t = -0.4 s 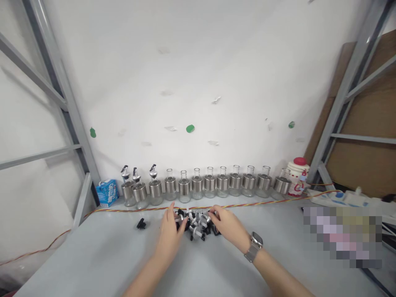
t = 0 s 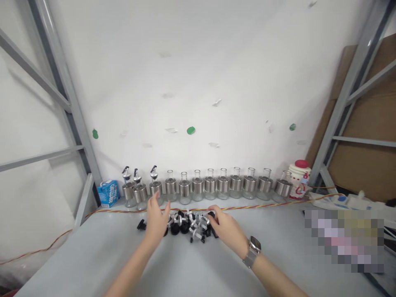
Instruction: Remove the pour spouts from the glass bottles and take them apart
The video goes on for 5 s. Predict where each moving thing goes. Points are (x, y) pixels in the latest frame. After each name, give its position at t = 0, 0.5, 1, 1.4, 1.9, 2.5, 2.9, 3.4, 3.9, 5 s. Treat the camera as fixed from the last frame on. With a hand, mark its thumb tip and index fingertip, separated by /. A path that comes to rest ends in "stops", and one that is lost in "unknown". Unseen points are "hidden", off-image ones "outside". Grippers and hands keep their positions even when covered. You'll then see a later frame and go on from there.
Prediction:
glass bottle with steel sleeve: (156, 189) (158, 191) (154, 188) (182, 228) (169, 213) (178, 225) (187, 241) (176, 219) (173, 220) (175, 222)
silver pour spout with black lever: (154, 173) (155, 175) (148, 174) (170, 188) (170, 186) (216, 219) (214, 220) (200, 237) (202, 237) (199, 227)
left hand: (168, 200)/(160, 191) (163, 180)/(158, 177) (158, 180)/(152, 174) (174, 198)/(175, 192) (181, 213)/(172, 201) (179, 227)/(190, 212) (188, 252)/(196, 228) (174, 219)/(187, 214) (169, 223)/(186, 213) (168, 223)/(183, 211)
right hand: (211, 216)/(208, 212) (208, 218)/(205, 214) (207, 214)/(203, 212) (190, 247)/(183, 230) (201, 220)/(194, 215) (204, 213)/(205, 223) (203, 220)/(209, 231) (193, 245)/(195, 248) (197, 242)/(199, 239) (200, 232)/(194, 219)

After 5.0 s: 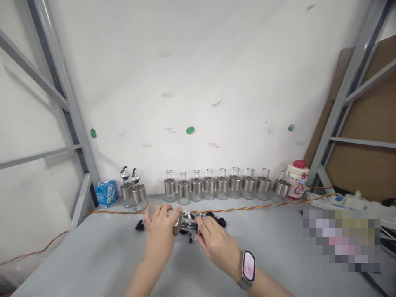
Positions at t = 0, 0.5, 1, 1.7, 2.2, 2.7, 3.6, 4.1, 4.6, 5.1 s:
glass bottle with steel sleeve: (174, 222) (173, 215) (177, 213) (160, 202) (156, 192) (157, 189) stops
silver pour spout with black lever: (199, 227) (201, 231) (204, 233) (208, 221) (204, 223) (203, 225) (200, 224) (198, 230) (199, 231) (200, 234)
left hand: (167, 223)/(182, 211) (176, 214)/(183, 208) (176, 215)/(185, 208) (159, 207)/(164, 192) (163, 195)/(152, 188) (162, 204)/(158, 204) (181, 210)/(185, 211) (198, 235)/(197, 231) (194, 231)/(193, 232) (194, 233)/(194, 236)
right hand: (200, 233)/(193, 219) (195, 235)/(194, 233) (197, 236)/(200, 243) (206, 226)/(201, 218) (203, 229)/(200, 218) (202, 230)/(198, 219) (200, 220)/(195, 214) (197, 221)/(194, 216) (197, 219)/(200, 234) (197, 218)/(202, 242)

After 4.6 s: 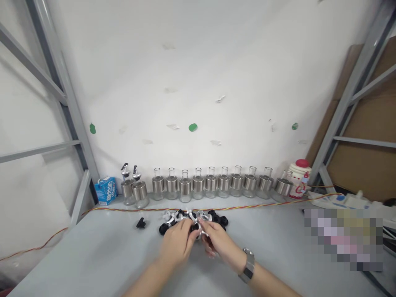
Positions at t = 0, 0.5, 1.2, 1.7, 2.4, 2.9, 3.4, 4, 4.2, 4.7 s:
silver pour spout with black lever: (201, 229) (202, 232) (196, 228) (200, 228) (192, 222) (194, 227) (208, 218) (200, 229) (199, 233) (196, 228)
black rubber stopper: (195, 229) (197, 230) (191, 227) (194, 225) (186, 222) (189, 226) (171, 214) (159, 239) stops
left hand: (196, 230)/(195, 230) (196, 231)/(196, 234) (192, 214)/(195, 229) (191, 227)/(193, 226) (186, 215)/(187, 229) (187, 215)/(189, 232) (176, 212)/(171, 216) (199, 234)/(197, 225) (203, 240)/(199, 227) (196, 236)/(198, 217)
right hand: (199, 217)/(202, 232) (199, 216)/(205, 240) (200, 228)/(201, 234) (201, 215)/(200, 234) (202, 223)/(198, 222) (201, 226)/(199, 231) (208, 216)/(205, 216) (201, 215)/(203, 231) (205, 211)/(202, 233) (204, 214)/(202, 228)

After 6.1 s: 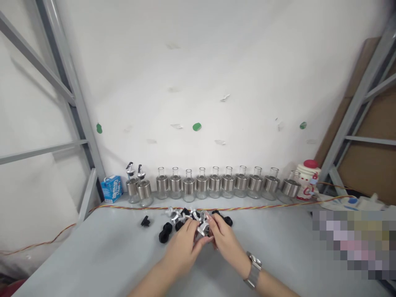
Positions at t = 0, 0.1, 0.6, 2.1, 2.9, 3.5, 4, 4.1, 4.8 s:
silver pour spout with black lever: (203, 229) (202, 229) (203, 228) (198, 234) (198, 224) (197, 239) (199, 242) (199, 242) (201, 248)
left hand: (206, 236)/(204, 228) (207, 236)/(204, 230) (207, 233)/(203, 238) (199, 238)/(200, 229) (196, 242)/(195, 216) (193, 241)/(197, 241) (195, 241)/(198, 244) (196, 242)/(199, 245) (199, 250)/(202, 252)
right hand: (208, 217)/(209, 228) (208, 218)/(210, 229) (209, 218)/(209, 229) (203, 229)/(198, 223) (201, 232)/(199, 230) (200, 234)/(199, 230) (202, 235)/(200, 233) (202, 236)/(201, 235) (204, 240)/(205, 242)

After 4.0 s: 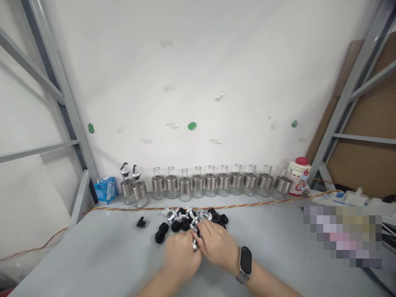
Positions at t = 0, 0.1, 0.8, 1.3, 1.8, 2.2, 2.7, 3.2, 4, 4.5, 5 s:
left hand: (191, 241)/(194, 243) (192, 241)/(195, 244) (196, 249)/(198, 251) (198, 249)/(200, 251) (196, 246)/(198, 248) (193, 245)/(197, 244) (197, 244)/(200, 245) (200, 244)/(202, 247) (194, 239)/(196, 240) (193, 240)/(196, 236) (204, 239)/(198, 236)
right hand: (198, 234)/(197, 232) (198, 235)/(197, 234) (200, 239)/(201, 241) (202, 239)/(202, 240) (201, 238)/(200, 238) (198, 237)/(198, 231) (201, 234)/(198, 237) (202, 235)/(199, 237) (198, 246)/(204, 237) (197, 239)/(203, 235) (203, 218)/(209, 234)

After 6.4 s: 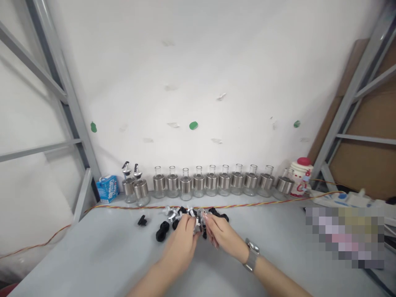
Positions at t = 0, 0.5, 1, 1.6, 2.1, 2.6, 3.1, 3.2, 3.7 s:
silver pour spout with black lever: (198, 227) (199, 235) (192, 224) (202, 236) (201, 240) (202, 241) (200, 240) (200, 240) (200, 237)
left hand: (196, 232)/(199, 224) (197, 238)/(201, 232) (200, 237)/(199, 225) (207, 252)/(208, 246) (211, 254)/(211, 251) (210, 253)/(213, 251) (210, 247)/(211, 251) (211, 245)/(212, 252) (212, 246)/(214, 251)
right hand: (205, 214)/(208, 232) (201, 225)/(199, 222) (202, 227)/(195, 214) (199, 232)/(196, 230) (199, 235)/(200, 233) (197, 233)/(208, 239) (197, 231)/(206, 236) (198, 230)/(206, 236) (198, 226)/(206, 239)

